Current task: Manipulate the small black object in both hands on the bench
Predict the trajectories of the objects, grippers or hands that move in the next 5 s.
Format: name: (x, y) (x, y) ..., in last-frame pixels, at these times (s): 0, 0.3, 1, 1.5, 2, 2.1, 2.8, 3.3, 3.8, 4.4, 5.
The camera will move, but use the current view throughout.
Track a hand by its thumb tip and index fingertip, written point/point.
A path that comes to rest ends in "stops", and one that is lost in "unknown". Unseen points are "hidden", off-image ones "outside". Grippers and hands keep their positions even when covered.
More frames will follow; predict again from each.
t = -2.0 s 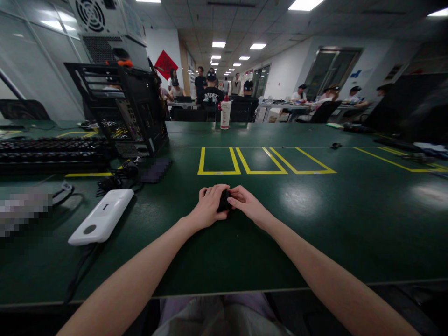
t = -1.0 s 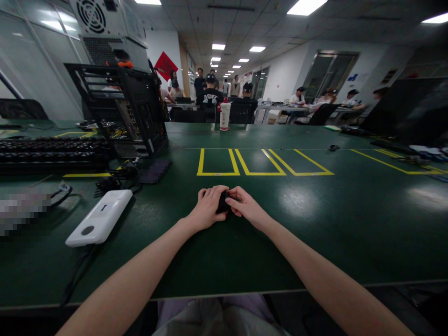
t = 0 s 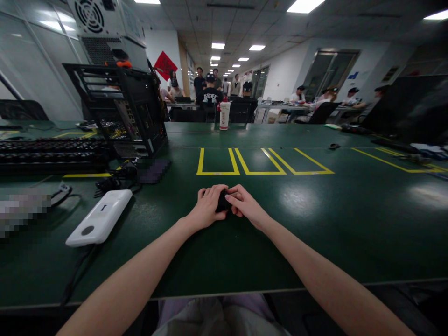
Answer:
right hand: (226, 196)/(227, 195) (226, 202)/(227, 196) (226, 202)/(226, 195) (226, 198)/(227, 197) (227, 196)/(226, 195) (227, 198)/(227, 196) (226, 205)/(227, 195) (226, 202)/(226, 195) (226, 200)/(226, 194) (227, 197)/(226, 193) (226, 202)/(228, 195)

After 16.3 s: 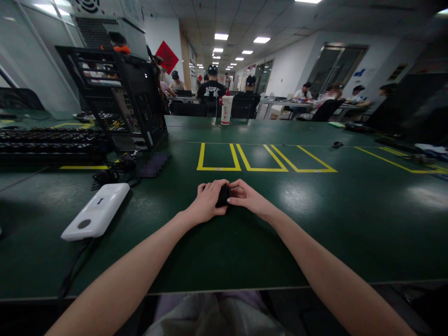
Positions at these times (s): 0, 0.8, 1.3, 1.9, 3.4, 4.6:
right hand: (229, 201)/(228, 189) (229, 194)/(228, 188) stops

